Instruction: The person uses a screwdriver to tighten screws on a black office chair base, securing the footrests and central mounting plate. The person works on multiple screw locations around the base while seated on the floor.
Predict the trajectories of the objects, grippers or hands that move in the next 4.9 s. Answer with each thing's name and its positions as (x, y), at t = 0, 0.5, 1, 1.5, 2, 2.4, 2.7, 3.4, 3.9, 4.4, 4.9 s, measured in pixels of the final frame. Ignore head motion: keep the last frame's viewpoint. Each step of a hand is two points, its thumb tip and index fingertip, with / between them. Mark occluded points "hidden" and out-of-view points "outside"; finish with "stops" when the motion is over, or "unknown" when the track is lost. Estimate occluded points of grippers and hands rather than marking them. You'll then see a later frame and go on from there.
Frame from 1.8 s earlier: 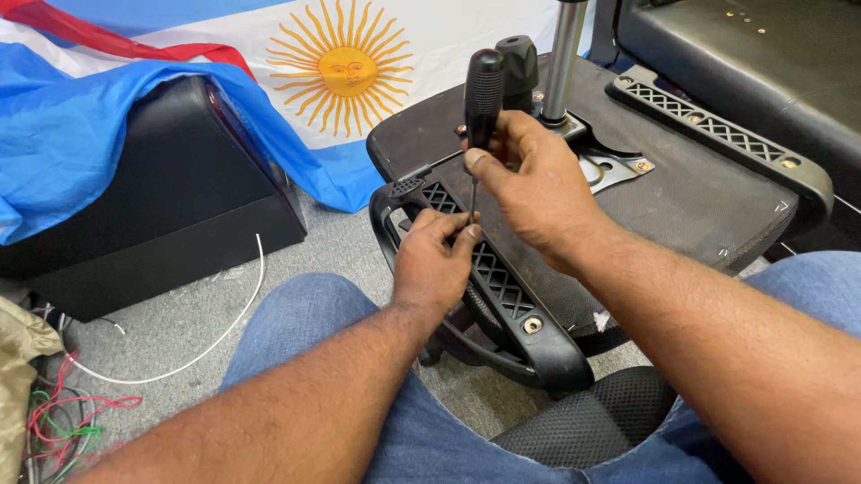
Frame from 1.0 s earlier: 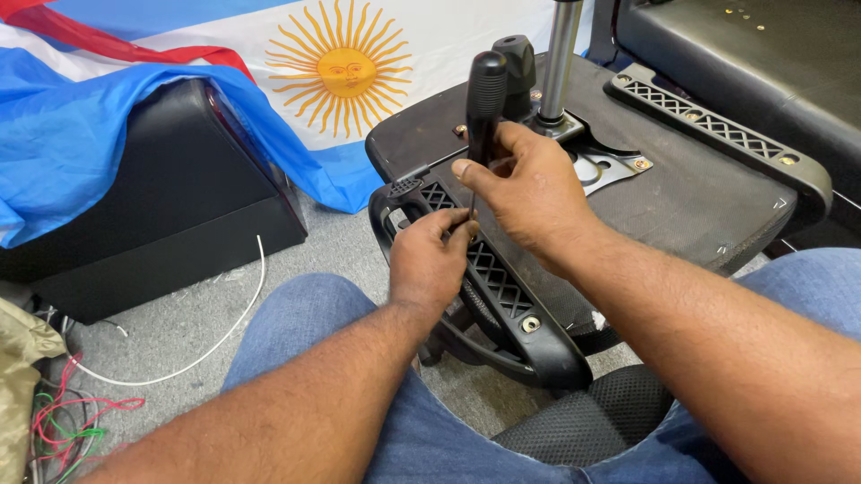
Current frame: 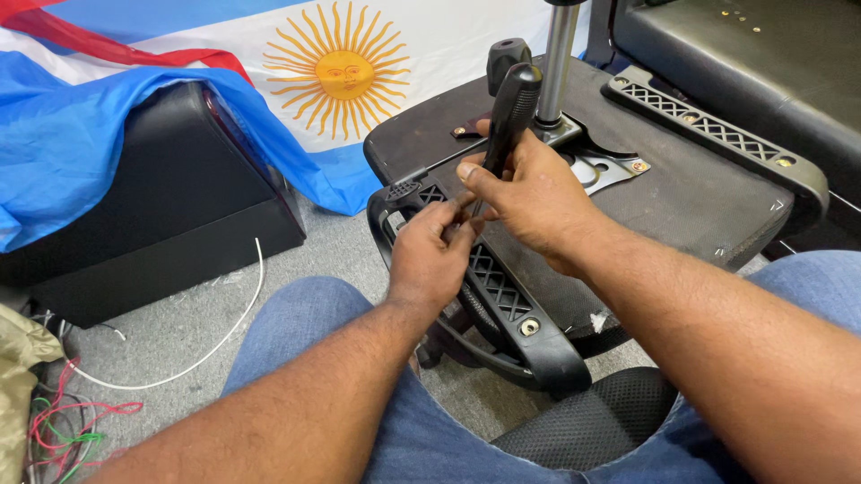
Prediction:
black-handled screwdriver: (503, 130) (500, 127) (463, 124) (480, 127) (470, 124) (466, 123) (471, 123) (478, 121) (473, 121) (478, 120) (492, 126)
right hand: (461, 171)/(479, 129) (465, 165)/(480, 128) (458, 169)/(456, 151) (457, 173)/(458, 150) (455, 179)/(458, 157) (459, 180)/(460, 169) (456, 179)/(458, 163) (459, 170)/(465, 159) (463, 166)/(458, 152) (458, 158)/(456, 134) (460, 164)/(466, 140)

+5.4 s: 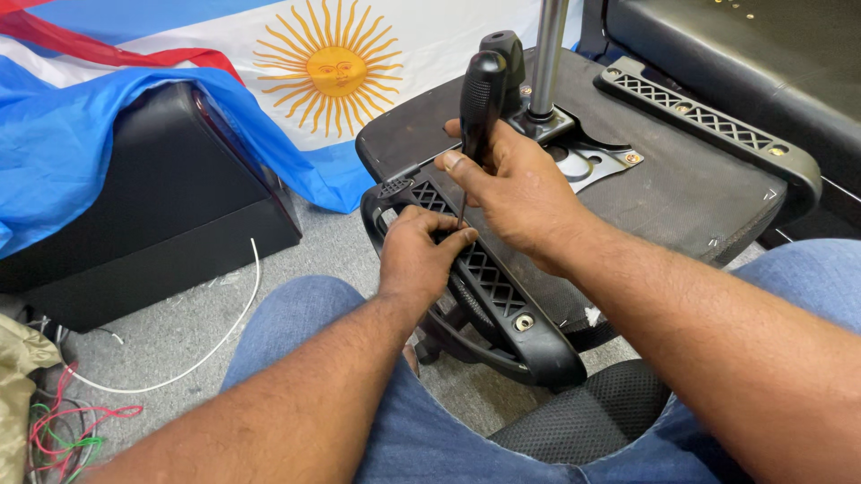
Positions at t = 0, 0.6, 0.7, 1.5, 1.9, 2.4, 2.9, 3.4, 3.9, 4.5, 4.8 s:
black-handled screwdriver: (476, 124) (474, 119) (471, 116) (466, 113) (444, 121) (459, 125) (485, 119) (561, 83) (538, 111) (530, 103) (563, 98)
black office chair: (587, 198) (587, 198) (587, 198) (587, 198) (587, 198) (587, 198) (587, 198) (587, 198) (587, 198) (586, 197) (557, 181)
brass screw: hidden hidden hidden (466, 240) hidden hidden hidden (475, 223) (473, 190) stops
left hand: (473, 237)/(460, 228) (471, 232)/(460, 224) (472, 233)/(459, 227) (470, 219)/(468, 199) (457, 218)/(459, 202) (461, 223)/(452, 223) (465, 229)/(460, 215) (476, 201)/(465, 189) (437, 179)/(432, 174) (468, 234)/(468, 257) (478, 235)/(477, 255)
right hand: (446, 160)/(448, 135) (452, 158)/(465, 142) (452, 157)/(460, 144) (450, 160)/(453, 140) (452, 186)/(460, 152) (451, 199)/(454, 186) (463, 195)/(466, 169) (519, 158)/(518, 150) (528, 174)/(522, 172) (535, 157)/(518, 157) (534, 166)/(531, 157)

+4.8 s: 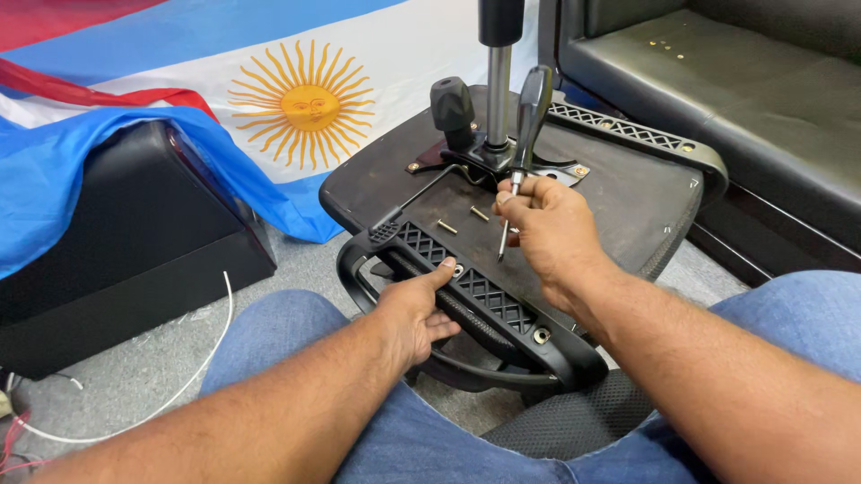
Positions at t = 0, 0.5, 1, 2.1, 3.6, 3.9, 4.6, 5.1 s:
black-handled screwdriver: (526, 137) (577, 135) (604, 103) (564, 164) (559, 175) (551, 174) (541, 168) (558, 163)
black office chair: (522, 215) (509, 194) stops
left hand: (451, 261)/(451, 280) (524, 255)/(518, 277) (566, 296)/(562, 329) (540, 317)/(510, 243) (533, 318)/(527, 244) (533, 316)/(518, 242) (531, 314)/(521, 240) (542, 314)/(526, 242)
right hand: (502, 198)/(499, 189) (537, 189)/(537, 188) (558, 171)/(564, 158) (532, 187)/(546, 183) (549, 124)/(538, 127) (561, 106)/(537, 137) (575, 98)/(532, 124) (606, 86)/(546, 105)

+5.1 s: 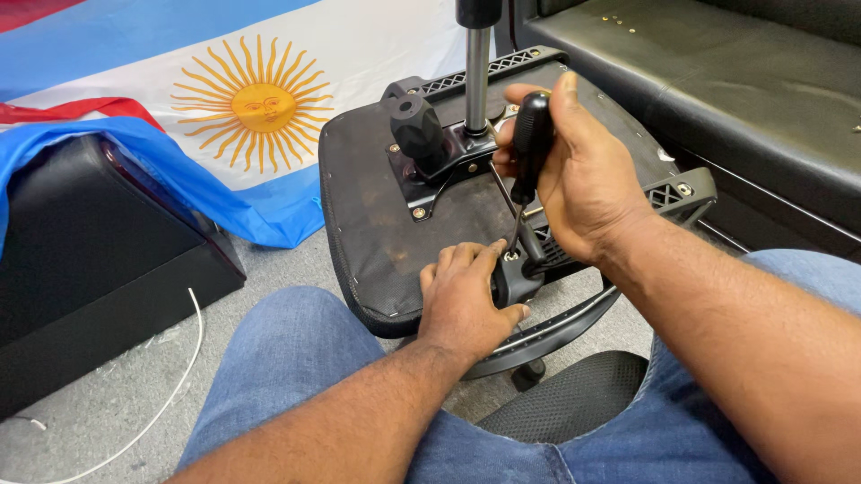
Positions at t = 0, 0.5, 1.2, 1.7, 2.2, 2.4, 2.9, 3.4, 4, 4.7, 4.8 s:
black-handled screwdriver: (527, 161) (521, 164) (542, 161) (530, 156) (491, 154) (495, 155) (515, 154) (500, 158) (521, 163) (539, 153) (530, 150)
left hand: (526, 315)/(503, 242) (511, 234)/(512, 226) (516, 232)/(515, 223) (516, 227)/(516, 216) (506, 229)/(505, 208) (504, 224)/(504, 211) (503, 230)/(504, 211) (505, 224)/(506, 206) (504, 244)/(498, 231) (511, 240)/(511, 228) (506, 244)/(510, 234)
right hand: (570, 77)/(510, 100) (565, 80)/(506, 121) (517, 204)/(528, 178) (515, 209)/(518, 173) (507, 213)/(510, 211) (505, 219)/(510, 206) (498, 217)/(510, 217) (501, 218)/(512, 209) (501, 219)/(507, 219) (508, 209)/(518, 187) (508, 209)/(522, 190)

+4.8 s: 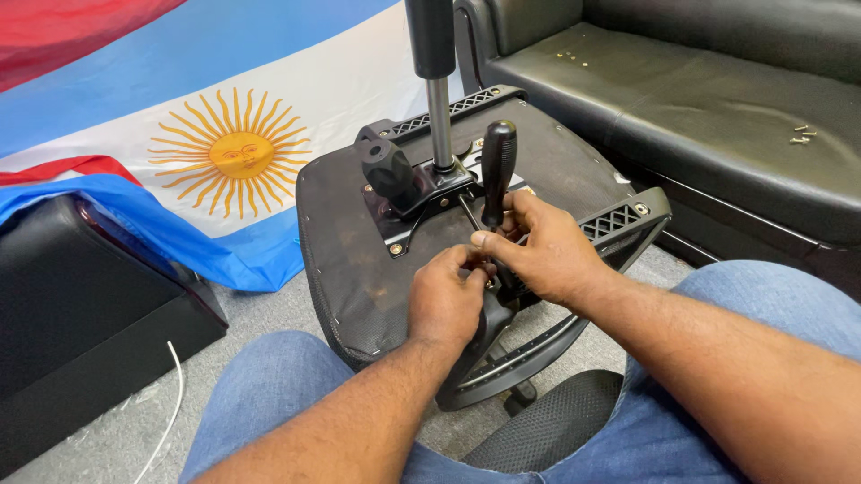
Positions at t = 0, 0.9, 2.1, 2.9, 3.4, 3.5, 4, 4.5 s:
black-handled screwdriver: (496, 183) (491, 181) (501, 191) (479, 186) (475, 186) (480, 185) (480, 183) (490, 185)
left hand: (482, 271)/(485, 261) (481, 276)/(482, 257) (484, 288)/(478, 266) (482, 287)/(480, 276) stops
right hand: (481, 239)/(493, 219) (476, 237)/(491, 207) (475, 255)/(492, 246) (477, 260)/(487, 256) (474, 256)/(489, 250) (477, 256)/(488, 245) (478, 251)/(487, 237) (477, 255)/(487, 248)

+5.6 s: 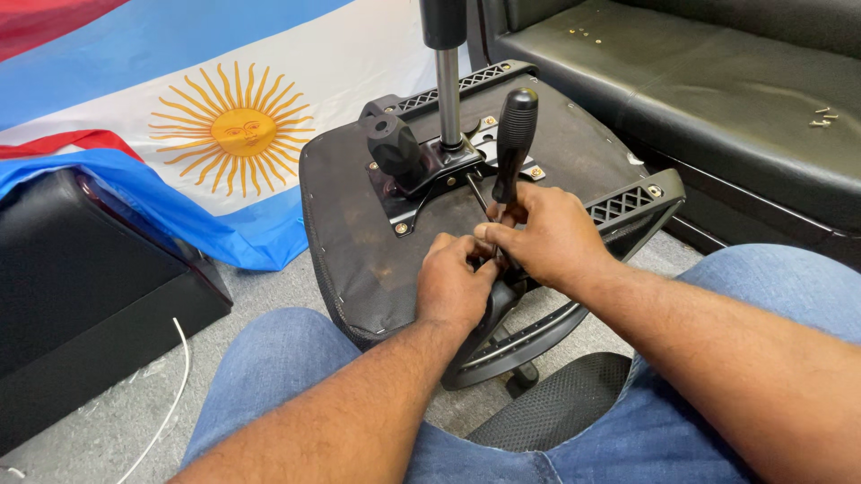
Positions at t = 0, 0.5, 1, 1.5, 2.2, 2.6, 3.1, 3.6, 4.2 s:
black-handled screwdriver: (511, 157) (516, 161) (481, 167) (483, 158) (501, 170) (511, 157) (516, 160) (522, 162) (512, 163)
right hand: (485, 232)/(498, 215) (500, 234)/(491, 178) (492, 233)/(493, 223) (484, 235)/(496, 218) (492, 234)/(495, 222) (493, 233)/(498, 193) (498, 230)/(498, 194) (493, 228)/(499, 162) (496, 229)/(495, 196)

